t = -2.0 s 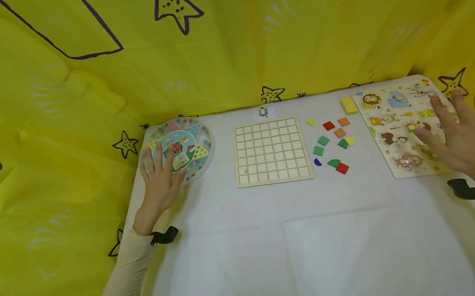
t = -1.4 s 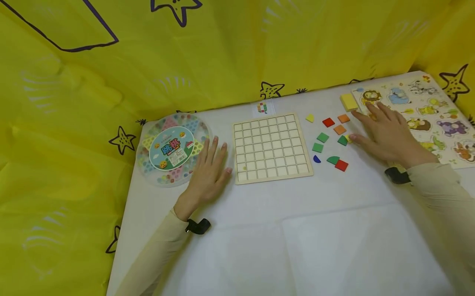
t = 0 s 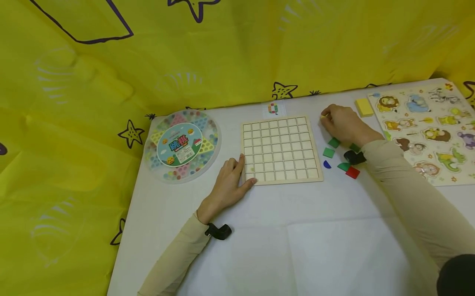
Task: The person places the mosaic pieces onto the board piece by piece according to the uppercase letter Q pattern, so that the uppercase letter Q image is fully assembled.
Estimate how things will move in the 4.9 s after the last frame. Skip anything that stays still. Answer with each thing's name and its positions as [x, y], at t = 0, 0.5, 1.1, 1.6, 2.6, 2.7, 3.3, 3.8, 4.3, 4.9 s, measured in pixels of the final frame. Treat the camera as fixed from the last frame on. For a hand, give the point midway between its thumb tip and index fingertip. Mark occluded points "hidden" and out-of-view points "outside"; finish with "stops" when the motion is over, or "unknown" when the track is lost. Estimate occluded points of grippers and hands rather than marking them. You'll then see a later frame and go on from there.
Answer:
yellow quarter-circle mosaic piece: [323, 117] [313, 114] [305, 116] [296, 118] [268, 130] [266, 131] stops
right hand: [326, 115] [317, 113] [308, 114] [297, 117] [271, 131] [269, 131] [270, 131] [270, 132] [278, 126] [336, 123]

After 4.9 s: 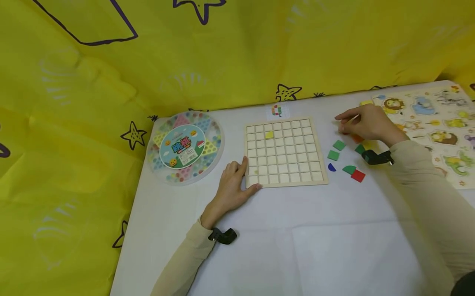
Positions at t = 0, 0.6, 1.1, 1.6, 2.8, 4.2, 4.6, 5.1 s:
red square mosaic piece: [347, 128] [348, 127] [340, 124] [316, 125] [281, 132] stops
right hand: [341, 125] [349, 131] [340, 122] [319, 125] [285, 132] [284, 132] [309, 129] [350, 138]

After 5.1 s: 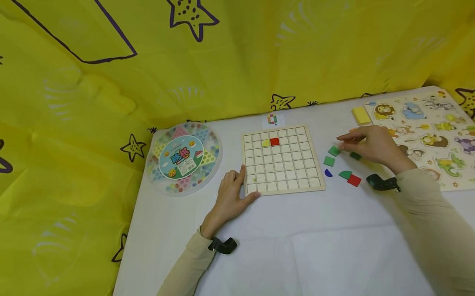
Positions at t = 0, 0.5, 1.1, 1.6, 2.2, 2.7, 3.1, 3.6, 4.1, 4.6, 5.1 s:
yellow quarter-circle mosaic piece: [361, 151] [361, 151] [360, 150] [362, 147] [349, 136] [326, 135] [305, 134] [287, 136] [283, 140] stops
right hand: [343, 144] [365, 151] [364, 151] [363, 148] [350, 135] [328, 136] [308, 134] [290, 137] stops

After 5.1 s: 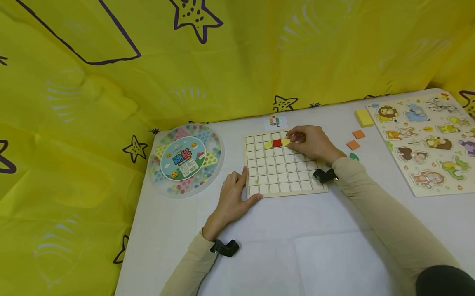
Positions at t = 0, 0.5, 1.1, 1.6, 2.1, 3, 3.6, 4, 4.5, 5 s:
green square mosaic piece: hidden hidden [337, 152] [336, 150] [322, 143] [291, 149] stops
right hand: [292, 142] [320, 142] [339, 153] [338, 149] [327, 144] [296, 148] [294, 149] [295, 149] [295, 149] [318, 144]

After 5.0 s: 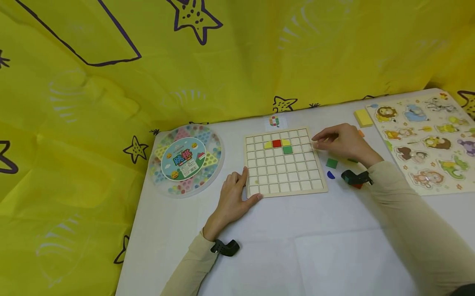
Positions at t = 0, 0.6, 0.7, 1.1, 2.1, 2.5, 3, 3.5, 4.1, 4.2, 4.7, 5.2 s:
green square mosaic piece: [332, 163] [331, 162] [331, 162] [330, 163] [319, 151] [308, 151] [294, 155] [290, 157] stops
right hand: [317, 144] [334, 162] [334, 163] [334, 163] [324, 152] [311, 153] [298, 156] [295, 158] [295, 158] [295, 158] [308, 150] [336, 143]

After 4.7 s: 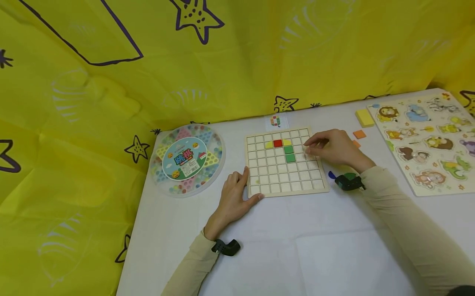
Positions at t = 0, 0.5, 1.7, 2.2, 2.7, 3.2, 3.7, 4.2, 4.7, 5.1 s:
orange square mosaic piece: [356, 144] hidden [341, 142] [318, 142] [299, 145] [283, 147] [273, 152] stops
right hand: [310, 150] [337, 143] [344, 141] [323, 142] [304, 144] [288, 147] [276, 151] [274, 152] [275, 151] [301, 143]

